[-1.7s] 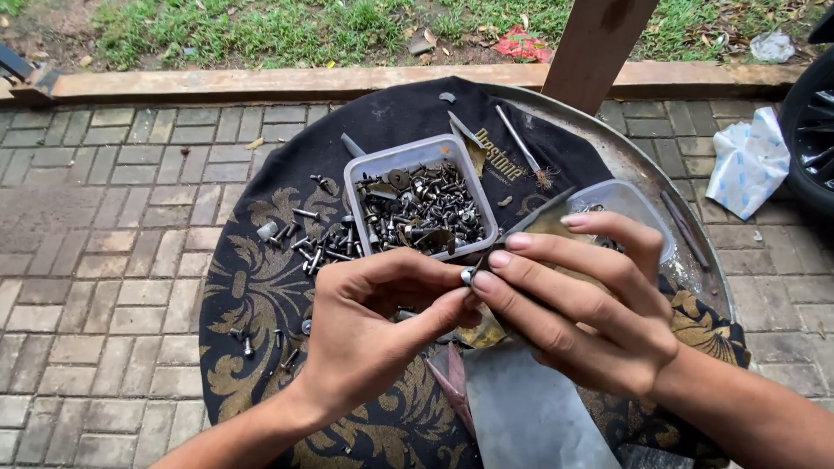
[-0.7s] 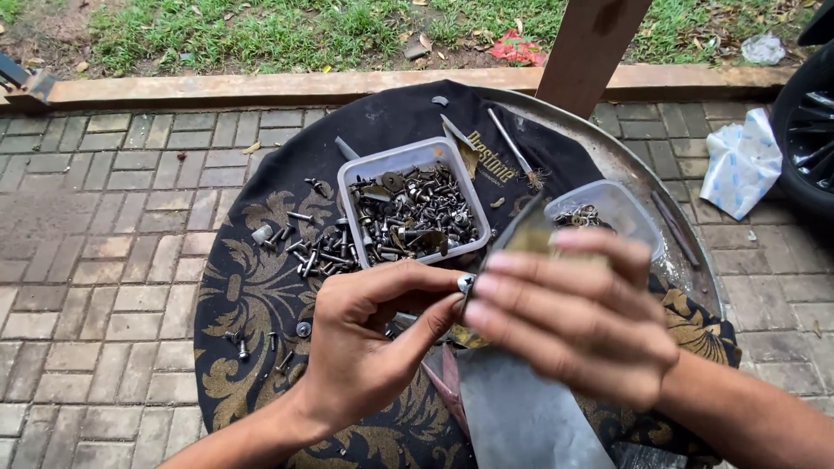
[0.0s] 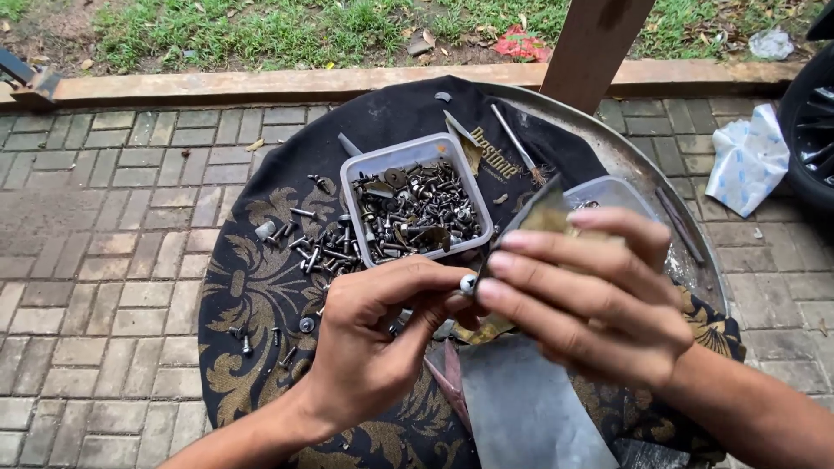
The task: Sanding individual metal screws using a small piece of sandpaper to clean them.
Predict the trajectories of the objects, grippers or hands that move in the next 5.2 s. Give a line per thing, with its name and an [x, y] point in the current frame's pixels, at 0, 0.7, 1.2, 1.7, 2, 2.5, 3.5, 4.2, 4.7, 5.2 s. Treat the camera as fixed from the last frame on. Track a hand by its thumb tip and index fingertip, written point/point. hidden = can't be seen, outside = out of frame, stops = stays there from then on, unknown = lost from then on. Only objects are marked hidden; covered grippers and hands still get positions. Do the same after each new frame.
small worn piece of sandpaper: [534, 221] [524, 225] [511, 252] [517, 253] [531, 219] [519, 240] [518, 235] [515, 225] [499, 253] [501, 238]
left hand: [463, 292]/[480, 283] [472, 300]/[463, 284] [466, 300]/[458, 287] [463, 300]/[469, 290] [450, 298]/[479, 292] [443, 299]/[477, 292] [469, 300]/[456, 288] [467, 295]/[460, 283] [455, 282]/[459, 273] [453, 276]/[466, 276]
right hand: [504, 299]/[484, 291] [498, 311]/[479, 299] [482, 343]/[459, 342] [497, 346]/[468, 339] [532, 326]/[486, 292] [491, 337]/[471, 328] [482, 320]/[468, 312] [492, 309]/[468, 299] [478, 342]/[449, 335] [490, 328]/[459, 310]

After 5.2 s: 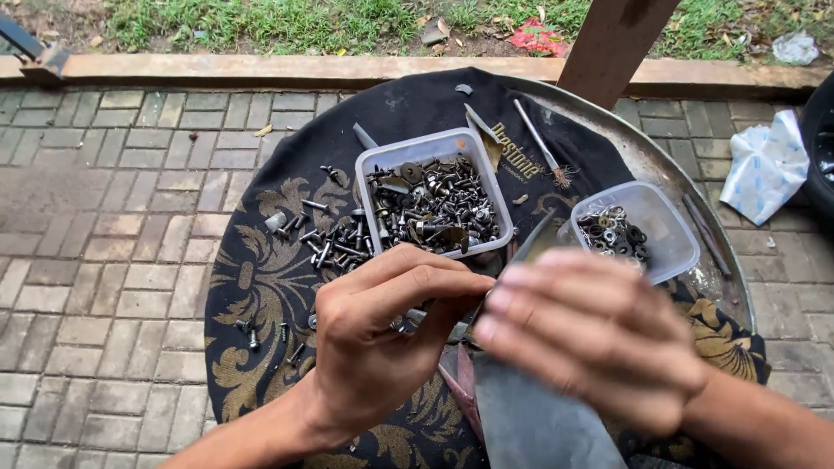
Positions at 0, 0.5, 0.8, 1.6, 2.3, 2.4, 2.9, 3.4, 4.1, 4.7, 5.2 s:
silver Phillips-head screw: [489, 297] [494, 302] [490, 294] hidden hidden hidden hidden [468, 271] [476, 267] [482, 270] [486, 273]
small worn piece of sandpaper: [532, 248] [551, 226] [539, 251] [536, 241] [545, 234] [527, 274] [539, 246] [574, 287] [557, 258] [541, 230] [521, 226]
left hand: [476, 285]/[491, 286] [480, 292]/[495, 289] [464, 284]/[492, 284] [473, 290]/[491, 288] [479, 291]/[488, 292] [473, 292]/[487, 305] [479, 292]/[490, 296] [461, 263]/[467, 261] [486, 290]/[483, 261] [492, 297]/[491, 268] [493, 295]/[490, 266]
right hand: [515, 343]/[482, 323] [519, 304]/[505, 292] [510, 366]/[481, 336] [523, 352]/[493, 319] [561, 384]/[505, 305] [512, 381]/[479, 365] [507, 344]/[492, 325] [567, 244]/[532, 239] [546, 261]/[535, 253] [542, 309]/[519, 289] [515, 305]/[505, 291]

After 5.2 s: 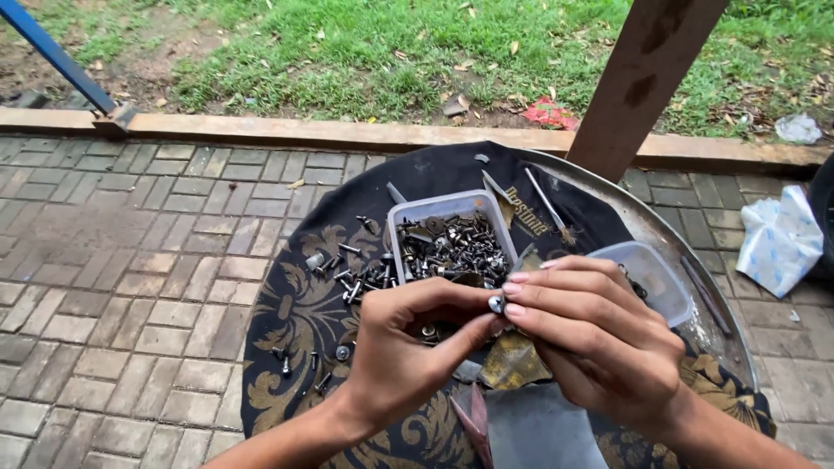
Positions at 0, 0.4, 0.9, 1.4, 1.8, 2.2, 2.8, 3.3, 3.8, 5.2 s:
small worn piece of sandpaper: [524, 264] [535, 262] [544, 259] [545, 261] [539, 266] [536, 278] [549, 261] [545, 268] [536, 275] [535, 257]
left hand: [503, 322]/[499, 298] [497, 319]/[498, 296] [498, 314]/[497, 294] [496, 318]/[497, 295] [495, 319]/[494, 297] [493, 319]/[495, 298] [499, 326]/[501, 304] [498, 324]/[500, 307] [494, 322]/[494, 305] [490, 309]/[495, 292]
right hand: [519, 329]/[511, 316] [545, 353]/[501, 321] [540, 342]/[506, 311] [541, 350]/[505, 324] [534, 357]/[499, 325] [514, 368]/[485, 349] [542, 351]/[507, 319] [533, 365]/[500, 335] [511, 358]/[489, 343] [545, 312]/[523, 300]

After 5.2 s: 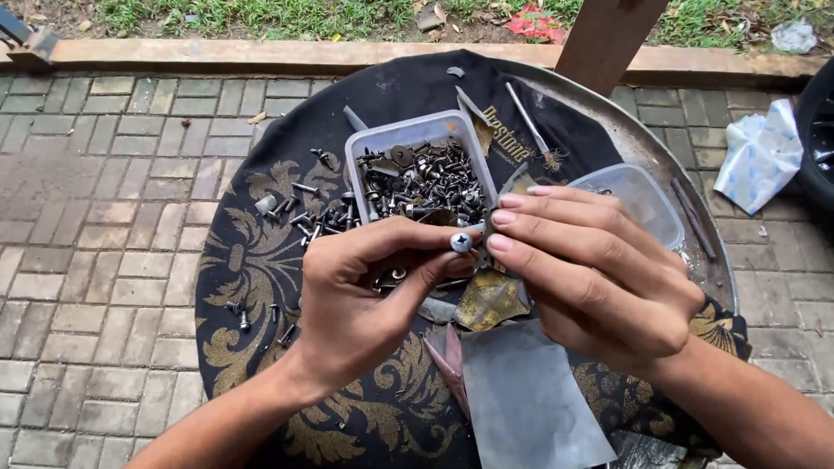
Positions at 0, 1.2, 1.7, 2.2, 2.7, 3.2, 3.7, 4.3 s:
silver Phillips-head screw: [461, 242] [468, 248] [467, 250] [461, 245] [474, 258] [471, 261] [471, 255] [476, 251]
small worn piece of sandpaper: [513, 190] [517, 209] [522, 199] [511, 267] [537, 196] [527, 208] [522, 189] [505, 185]
left hand: [460, 255]/[466, 235] [465, 268]/[469, 247] [467, 272]/[472, 245] [457, 264]/[465, 242] [473, 280]/[473, 261] [474, 281]/[471, 257] [472, 273]/[465, 247] [469, 256]/[469, 237]
right hand: [524, 258]/[498, 245] [489, 306]/[463, 290] [505, 304]/[470, 281] [493, 400]/[468, 383] [526, 276]/[497, 261] [502, 286]/[478, 277] [535, 261]/[508, 242] [515, 254]/[481, 239]

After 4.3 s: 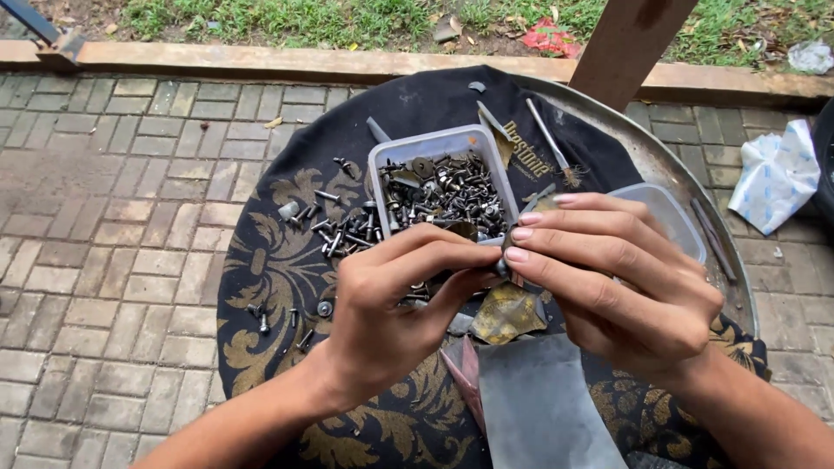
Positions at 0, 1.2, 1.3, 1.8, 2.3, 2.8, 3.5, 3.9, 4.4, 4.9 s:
small worn piece of sandpaper: [536, 206] [529, 223] [530, 218] [536, 216] [542, 214] [532, 216] [522, 228] [532, 215] stops
left hand: [494, 272]/[496, 254] [497, 280]/[493, 258] [496, 280]/[490, 262] [497, 283]/[488, 271] [500, 284]/[498, 261] [490, 274]/[496, 259] [497, 287]/[499, 265] [499, 287]/[500, 262] [492, 278]/[485, 253] [484, 276]/[490, 244]
right hand: [543, 273]/[510, 256] [537, 290]/[506, 266] [536, 292]/[507, 267] [538, 266]/[516, 243] [547, 271]/[526, 252] [548, 279]/[521, 261] [538, 277]/[517, 266] [542, 259]/[523, 254] [534, 253]/[515, 250] [534, 252]/[518, 246]

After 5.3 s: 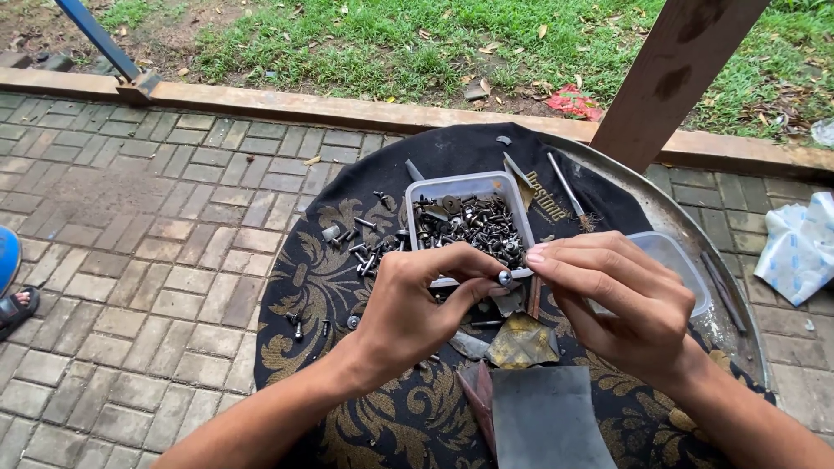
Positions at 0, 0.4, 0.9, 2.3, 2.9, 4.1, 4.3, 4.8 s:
right hand: [547, 275]/[533, 268] [546, 274]/[532, 267] [549, 271]/[533, 266] [544, 283]/[525, 272] [541, 292]/[526, 276] [548, 288]/[531, 274] [546, 284]/[529, 273] [525, 310]/[503, 294]

